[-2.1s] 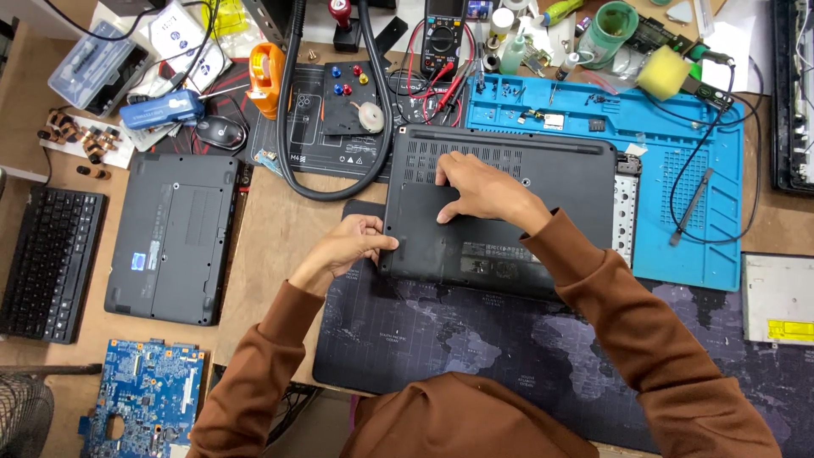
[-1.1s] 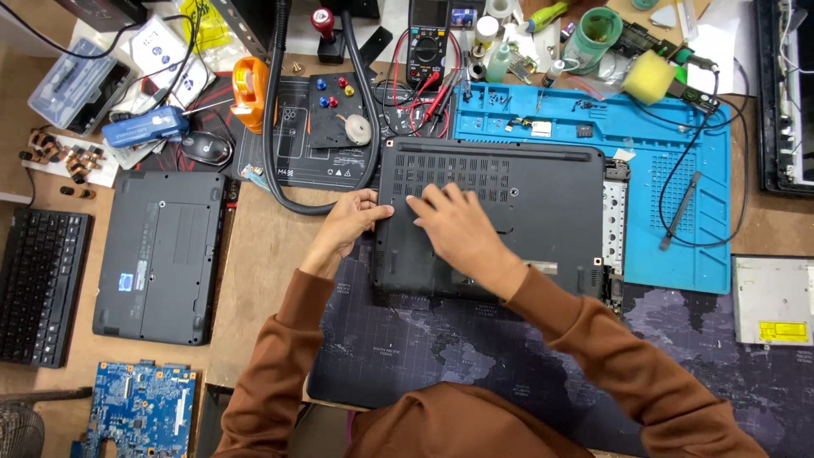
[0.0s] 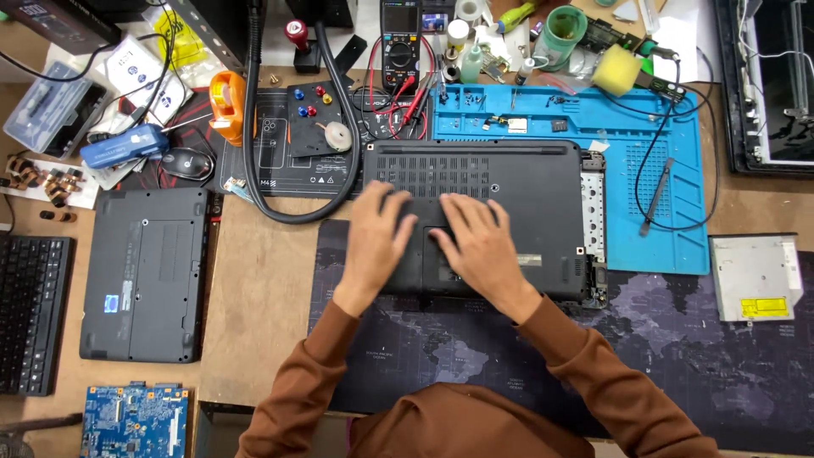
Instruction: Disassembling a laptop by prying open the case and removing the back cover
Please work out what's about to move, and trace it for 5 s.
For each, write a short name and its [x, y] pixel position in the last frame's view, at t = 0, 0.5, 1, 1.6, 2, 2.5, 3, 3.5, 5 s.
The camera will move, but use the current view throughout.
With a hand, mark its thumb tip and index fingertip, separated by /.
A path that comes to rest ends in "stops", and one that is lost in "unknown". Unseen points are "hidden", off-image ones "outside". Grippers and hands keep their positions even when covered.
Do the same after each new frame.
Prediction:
black laptop back cover: [471, 220] [474, 217] [473, 215] [475, 217] [478, 219] [478, 218] [477, 216] [475, 217] [484, 209]
left hand: [412, 216]/[407, 193] [440, 221]/[431, 202] [443, 225]/[433, 202] [444, 226]/[434, 201] [471, 224]/[475, 196] [485, 223]/[487, 190] [432, 220]/[426, 183] [432, 220]/[429, 180] [344, 217]/[361, 193]
right hand: [431, 232]/[441, 198] [452, 228]/[460, 203] [449, 232]/[457, 203] [452, 235]/[456, 206] [490, 262]/[497, 230] [476, 264]/[492, 228] [442, 298]/[464, 230] [437, 301]/[442, 225] [611, 222]/[593, 186]

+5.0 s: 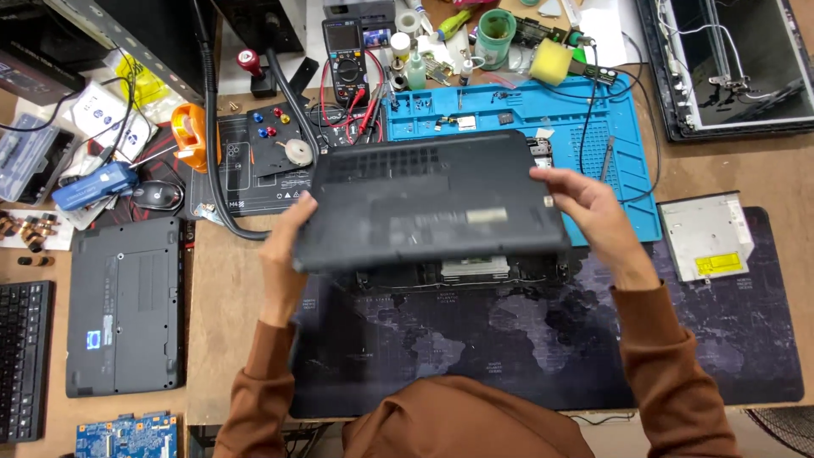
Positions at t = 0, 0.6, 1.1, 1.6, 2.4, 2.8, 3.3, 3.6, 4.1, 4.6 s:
black laptop back cover: [430, 201] [409, 133] [428, 220] stops
silver optical drive: [706, 237] [706, 237] [706, 237] [706, 237] [705, 230] [712, 236] [637, 203] [549, 207] [553, 225] [549, 225]
left hand: [305, 225]/[316, 201] [240, 149]/[231, 141] [319, 206]/[318, 204] [354, 192]/[333, 174] [603, 256]/[610, 237] [602, 271]/[609, 257] [567, 209]/[572, 208] [506, 203]/[512, 193] [480, 210]/[476, 190] [337, 211]/[340, 190]
right hand: [554, 200]/[533, 168] [573, 123]/[569, 116] [528, 197]/[526, 180] [561, 206]/[568, 175] [663, 241]/[733, 204] [679, 244]/[751, 215] [650, 239]/[671, 154] [600, 198]/[595, 169] [588, 221]/[597, 196] [584, 218]/[593, 193]

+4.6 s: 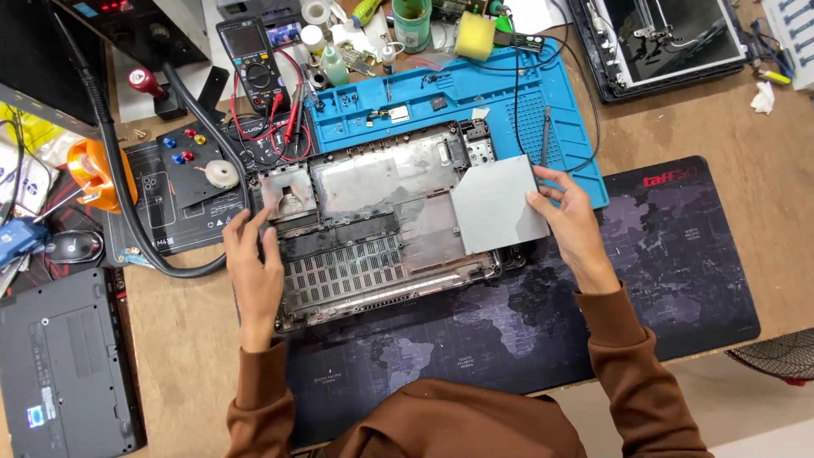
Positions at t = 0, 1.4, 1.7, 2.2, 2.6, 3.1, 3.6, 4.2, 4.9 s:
black laptop back cover: [375, 226] [375, 226] [374, 226] [373, 226] [373, 226] [371, 228] [371, 226] [372, 227] [399, 221]
silver optical drive: [499, 205] [487, 207] [483, 207] [468, 211] [444, 217] [445, 217] [445, 215] [441, 216] [482, 219]
left hand: [270, 232]/[269, 209] [262, 244]/[245, 209] [263, 244]/[246, 210] [263, 243]/[246, 209] [262, 243]/[244, 211] [262, 243]/[243, 211] [262, 244]/[242, 213] [259, 243]/[242, 215] [267, 234]/[261, 207]
right hand: [529, 195]/[535, 167] [489, 197]/[522, 172] [484, 196]/[523, 173] [465, 201]/[506, 178] [441, 208]/[483, 188] [455, 203]/[483, 188] [490, 197]/[487, 192] [481, 198]/[482, 192] [530, 196]/[518, 188]

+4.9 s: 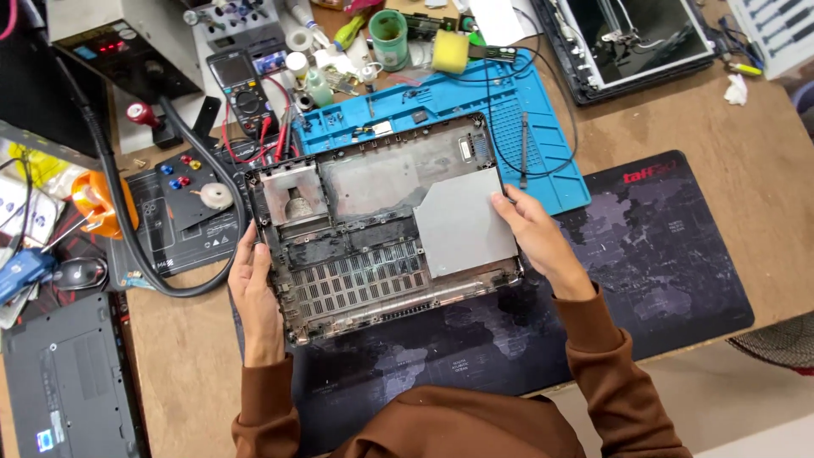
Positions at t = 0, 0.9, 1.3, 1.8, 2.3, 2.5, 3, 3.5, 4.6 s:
black laptop back cover: [382, 229] [563, 263] [620, 244] [680, 226] [695, 205] [685, 192] [684, 191] [686, 184] [672, 185]
silver optical drive: [464, 223] [626, 199] [640, 156] [672, 151] [683, 129] [671, 123] [663, 121] stops
laptop body with blue motherboard: [444, 158] [444, 158] [444, 158] [444, 158] [444, 158] [444, 158] [444, 158] [444, 158] [388, 219]
left hand: [257, 248]/[251, 223] [494, 271]/[491, 234] [554, 280]/[546, 238] [634, 265]/[633, 281] [652, 239]/[646, 254] [642, 235]/[638, 248] [633, 223]/[621, 238] [555, 210]/[538, 229] [286, 220]/[281, 217]
right hand: [508, 197]/[498, 191] [634, 161]/[628, 149] [693, 183]/[724, 171] [721, 161]/[737, 144] [731, 140]/[748, 121] [721, 134]/[741, 108] [710, 134]/[735, 118] [712, 129]/[748, 116] [485, 164]/[481, 161]

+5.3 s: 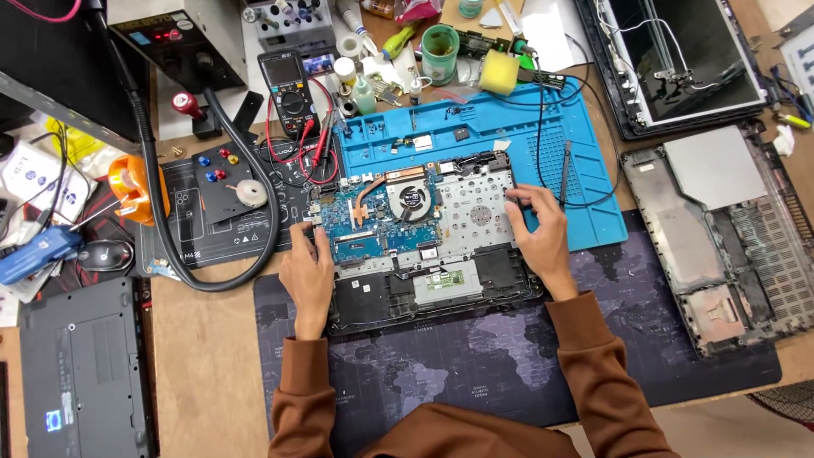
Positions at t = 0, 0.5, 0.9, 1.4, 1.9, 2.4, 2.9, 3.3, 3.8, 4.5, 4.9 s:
laptop body with blue motherboard: [426, 242] [426, 241] [424, 241] [431, 261] [433, 262] [434, 262] [429, 263] stops
dark precision screwdriver: hidden hidden hidden hidden hidden hidden hidden hidden hidden [302, 12] outside
left hand: [316, 231]/[312, 227] [327, 239]/[314, 227] [316, 238]/[315, 230] [323, 252]/[318, 244] [326, 216]/[324, 204] [314, 196]/[325, 185] [314, 196]/[326, 188] [310, 193]/[323, 186] [313, 179]/[323, 178] stops
right hand: [510, 202]/[507, 191] [508, 202]/[507, 193] [508, 202]/[508, 200] [516, 222]/[525, 224] [515, 193]/[510, 185] [482, 190]/[477, 188] [487, 188]/[482, 191] [495, 183]/[485, 185] [469, 156]/[468, 158] [301, 23]/[297, 0] outside

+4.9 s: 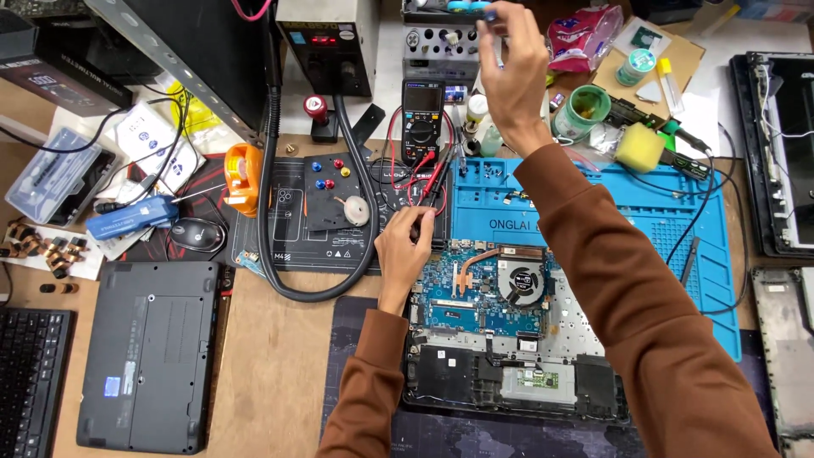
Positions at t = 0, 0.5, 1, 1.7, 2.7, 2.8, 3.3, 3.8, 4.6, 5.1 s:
dark precision screwdriver: [492, 28] [606, 51] [574, 264] [502, 292] [478, 292] [474, 292] [475, 281] [517, 295] [498, 279] [448, 253]
flat metal pry tool: [689, 262] [689, 262] [689, 262] [689, 262] [689, 262] [689, 262] [689, 262] [688, 263] [692, 270] [490, 211]
left hand: [429, 215]/[435, 214] [428, 216]/[436, 218] [436, 233]/[444, 225] [444, 277]/[453, 257] [467, 308]/[486, 298] [467, 308]/[485, 299] [482, 294]/[495, 290] [519, 308]/[529, 310] [501, 297]/[511, 294] [460, 282]/[473, 281]
right hand: [485, 22]/[487, 9] [657, 49]/[670, 29] [559, 268]/[613, 246] [500, 294]/[524, 279] [478, 295]/[491, 281] [468, 297]/[480, 282] [626, 262]/[627, 247] [676, 284]/[700, 271] [711, 290]/[699, 270] [482, 215]/[482, 203]

